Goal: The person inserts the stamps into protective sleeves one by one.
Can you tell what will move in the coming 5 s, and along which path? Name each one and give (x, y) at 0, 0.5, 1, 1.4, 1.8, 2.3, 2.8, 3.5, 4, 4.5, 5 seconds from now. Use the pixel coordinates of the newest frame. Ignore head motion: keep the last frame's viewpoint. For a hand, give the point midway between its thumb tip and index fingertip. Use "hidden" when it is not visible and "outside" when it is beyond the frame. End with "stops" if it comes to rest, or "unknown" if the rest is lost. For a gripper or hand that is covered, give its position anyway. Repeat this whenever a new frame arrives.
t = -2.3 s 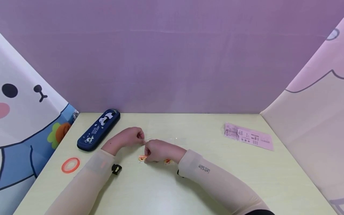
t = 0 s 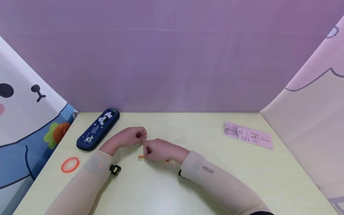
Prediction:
orange and white stamp: (142, 158) (142, 154) (146, 141) (153, 132) (160, 124) (163, 123) (164, 123) (164, 123) (162, 123) stops
clear plastic sleeve: (148, 139) (147, 138) (147, 137) (148, 136) (149, 136) (150, 133) (152, 130) (152, 127) stops
left hand: (142, 139) (141, 138) (141, 137) (141, 137) (142, 136) (144, 135) (146, 132) (147, 131) stops
right hand: (144, 157) (144, 153) (149, 140) (153, 132) (160, 126) (163, 125) (164, 125) (163, 125) (162, 123) stops

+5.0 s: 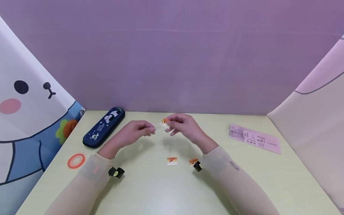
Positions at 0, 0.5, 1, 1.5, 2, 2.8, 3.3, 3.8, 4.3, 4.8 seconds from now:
right hand: (165, 122) (164, 123) (164, 123) (164, 123) (164, 123) (164, 125) (164, 127) stops

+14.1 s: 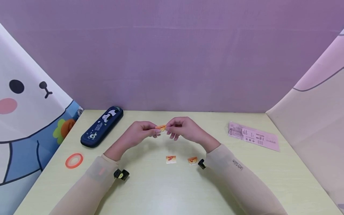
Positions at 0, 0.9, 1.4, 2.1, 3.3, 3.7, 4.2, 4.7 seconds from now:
orange and white stamp: (162, 128) (162, 129) (163, 129) (162, 129) (162, 130) (160, 129) (151, 127) (148, 132)
clear plastic sleeve: (161, 128) (162, 129) (162, 129) (162, 130) (162, 130) (160, 129) (151, 128) (148, 133)
left hand: (158, 132) (159, 132) (157, 131) (156, 131) (157, 130) (155, 130) (146, 128) (142, 134)

